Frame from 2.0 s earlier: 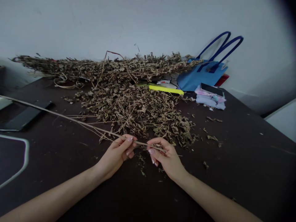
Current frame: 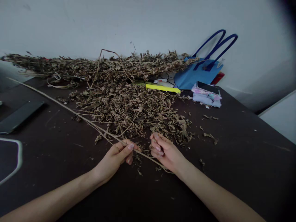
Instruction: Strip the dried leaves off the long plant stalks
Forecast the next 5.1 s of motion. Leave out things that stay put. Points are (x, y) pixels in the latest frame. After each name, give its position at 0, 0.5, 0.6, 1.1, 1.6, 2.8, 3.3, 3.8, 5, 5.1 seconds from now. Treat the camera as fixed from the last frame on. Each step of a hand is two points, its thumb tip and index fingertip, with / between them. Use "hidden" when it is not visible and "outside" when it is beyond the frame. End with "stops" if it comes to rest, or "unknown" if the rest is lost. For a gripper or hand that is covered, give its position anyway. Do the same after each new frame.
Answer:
right hand: (155, 135)/(152, 139) (156, 136)/(152, 134) (155, 137)/(153, 136) (150, 144)/(150, 149) (158, 132)/(152, 132) (158, 136)/(157, 138) (155, 137)/(155, 143) (160, 136)/(156, 125) (157, 146)/(148, 146) (157, 146)/(147, 145)

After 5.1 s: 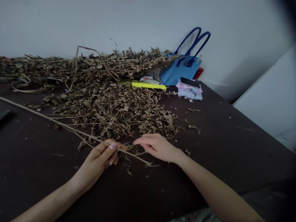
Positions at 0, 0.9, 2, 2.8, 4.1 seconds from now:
long thin branched stalk: (72, 128) (73, 128) (75, 129) (77, 131) (69, 133)
left hand: (116, 143)/(123, 147) (118, 145)/(124, 150) (119, 146)/(126, 151) (123, 154)/(125, 159) (129, 161)/(131, 166)
right hand: (143, 144)/(133, 145) (136, 150)/(131, 151) (138, 143)/(132, 141) (134, 161)/(128, 163) (129, 152)/(124, 155)

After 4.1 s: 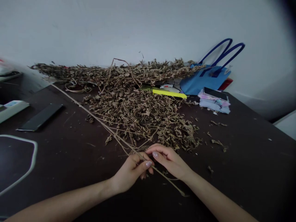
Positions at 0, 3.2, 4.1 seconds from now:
left hand: (153, 162)/(152, 167) (143, 153)/(148, 148) (140, 154)/(138, 159)

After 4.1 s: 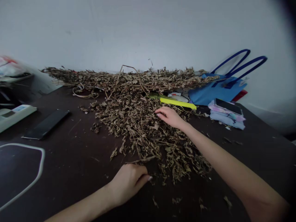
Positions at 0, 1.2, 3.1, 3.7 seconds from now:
bent bare stalk: (130, 67) (127, 67) hidden (192, 98)
left hand: (149, 177)/(146, 182) (148, 170)/(149, 173) (148, 171)/(150, 174) (148, 172)/(150, 175)
right hand: (158, 115)/(154, 114) (143, 96)/(144, 91) unknown

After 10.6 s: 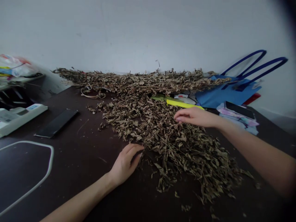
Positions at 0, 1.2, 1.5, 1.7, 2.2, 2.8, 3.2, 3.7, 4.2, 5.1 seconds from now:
bundle of leafy dried stalks: (138, 83) (138, 83) (139, 86) (140, 86) (136, 82) (132, 97) (134, 95) stops
left hand: (139, 155)/(145, 149) (140, 154)/(146, 149) (140, 154)/(146, 149) (140, 154)/(146, 149) (140, 155)/(146, 151) (140, 156)/(146, 152) (140, 156)/(146, 153) (134, 133)/(126, 122) (140, 148)/(138, 133) (149, 159)/(153, 159)
right hand: (178, 120)/(175, 121) (154, 83)/(154, 85) (153, 80)/(155, 73) (154, 83)/(156, 77) (153, 83)/(152, 80) (167, 121)/(162, 118) (202, 142)/(195, 131) (201, 168)/(206, 147) (194, 156)/(192, 141) (190, 160)/(185, 158)

